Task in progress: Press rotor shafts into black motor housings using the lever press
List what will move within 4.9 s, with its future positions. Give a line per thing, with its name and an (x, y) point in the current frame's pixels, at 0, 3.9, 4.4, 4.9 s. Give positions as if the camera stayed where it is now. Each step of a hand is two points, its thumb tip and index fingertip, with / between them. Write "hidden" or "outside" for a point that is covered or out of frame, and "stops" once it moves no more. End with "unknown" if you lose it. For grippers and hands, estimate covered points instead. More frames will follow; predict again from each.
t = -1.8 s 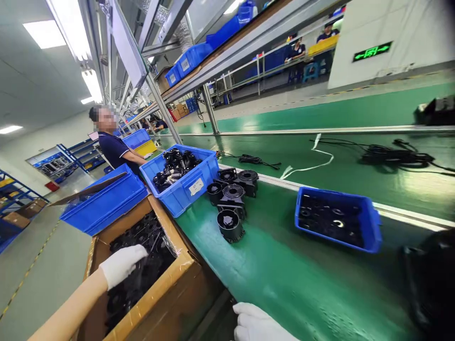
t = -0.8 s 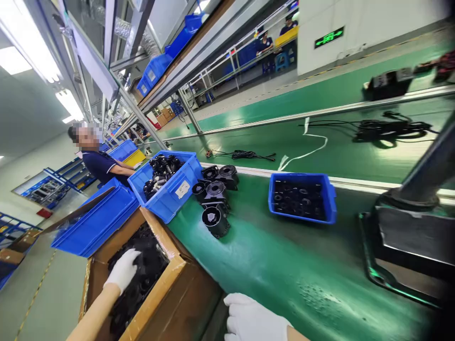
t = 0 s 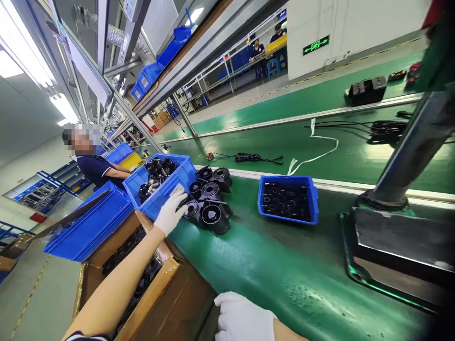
black motor housing: hidden (99, 338) (107, 322) (215, 283)
pair of black motor housings: hidden (120, 295) (123, 250) (244, 239)
left hand: (185, 204)/(185, 194) (103, 332)/(116, 314) (117, 275)/(131, 265) (231, 275)/(241, 261)
right hand: (223, 328)/(215, 340) (224, 334)/outside outside (219, 325)/outside

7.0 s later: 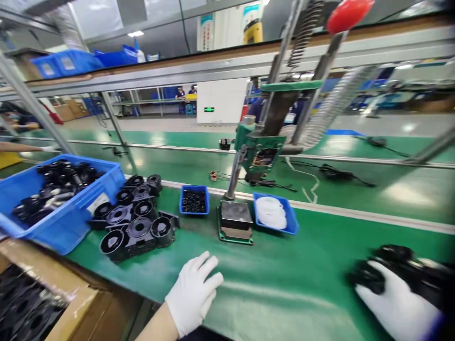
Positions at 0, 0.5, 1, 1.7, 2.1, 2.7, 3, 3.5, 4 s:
rotor shaft with black impeller: hidden hidden (237, 284) (238, 290) (234, 285) (234, 284) (238, 299) (229, 273) hidden

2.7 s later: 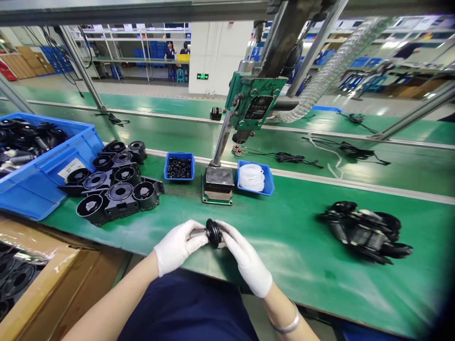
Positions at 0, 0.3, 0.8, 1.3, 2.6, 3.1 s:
rotor shaft with black impeller: (212, 233) (214, 244) (208, 225) hidden (210, 212) (211, 213)
left hand: (209, 237)/(208, 234) (208, 250)/(210, 242) (206, 238)/(203, 234) (179, 191)/(173, 197) (183, 190)/(179, 184) (183, 192)/(177, 196)
right hand: (225, 233)/(217, 221) (224, 251)/(218, 231) unknown

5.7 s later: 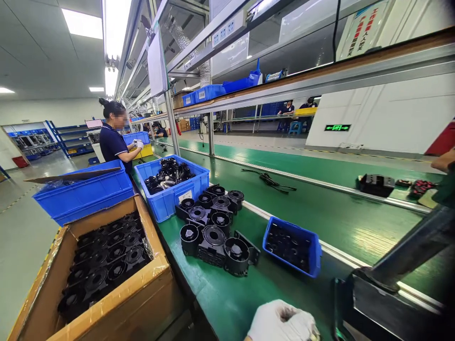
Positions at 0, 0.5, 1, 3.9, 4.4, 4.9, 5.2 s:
black motor housing: (191, 239) (191, 239) (191, 239) (188, 248) (217, 286) outside outside
left hand: (320, 311)/(307, 322) outside/(338, 332) outside/(329, 314) (190, 264)/(192, 245) outside (284, 327)/(303, 340) (275, 331)/outside

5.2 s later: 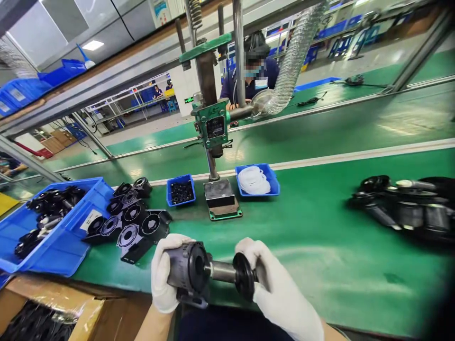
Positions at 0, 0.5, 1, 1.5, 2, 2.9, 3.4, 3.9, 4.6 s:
black motor housing: (188, 272) (192, 270) (208, 270) (224, 255) (224, 256) (233, 250) (241, 247) (250, 243) (242, 250)
rotor shaft with black impeller: (238, 275) (233, 275) (231, 274) (226, 249) (224, 248) (228, 235) (239, 234) (251, 232) (240, 243)
left hand: (166, 254)/(179, 248) (184, 271)/(190, 254) (200, 267)/(203, 254) (219, 256)/(210, 226) (236, 273)/(206, 225) (242, 245)/(234, 226) unknown
right hand: (241, 276)/(254, 271) (251, 293)/(248, 273) (241, 291)/(233, 269) (224, 266)/(216, 239) (225, 274)/(212, 238) (239, 263)/(230, 245) unknown

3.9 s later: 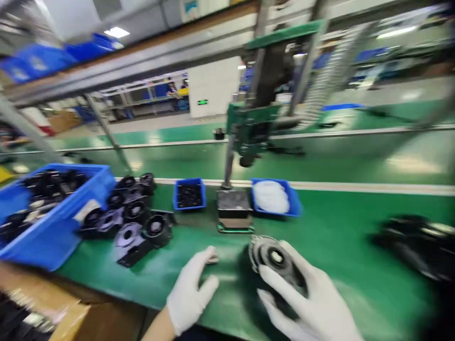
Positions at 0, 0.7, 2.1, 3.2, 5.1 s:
black motor housing: (274, 270) (260, 275) (249, 274) (252, 275) hidden
rotor shaft with black impeller: (276, 258) (259, 267) (247, 266) (250, 262) hidden
thin white sealing ring: hidden hidden (273, 192) (249, 265) hidden
left hand: (216, 279)/(214, 251) (271, 300)/(239, 233) (247, 299)/(234, 237) (232, 262)/(237, 258) unknown
right hand: (227, 287)/(221, 264) (316, 264)/(296, 246) (268, 191)/(272, 192) (260, 304)/(257, 263) unknown

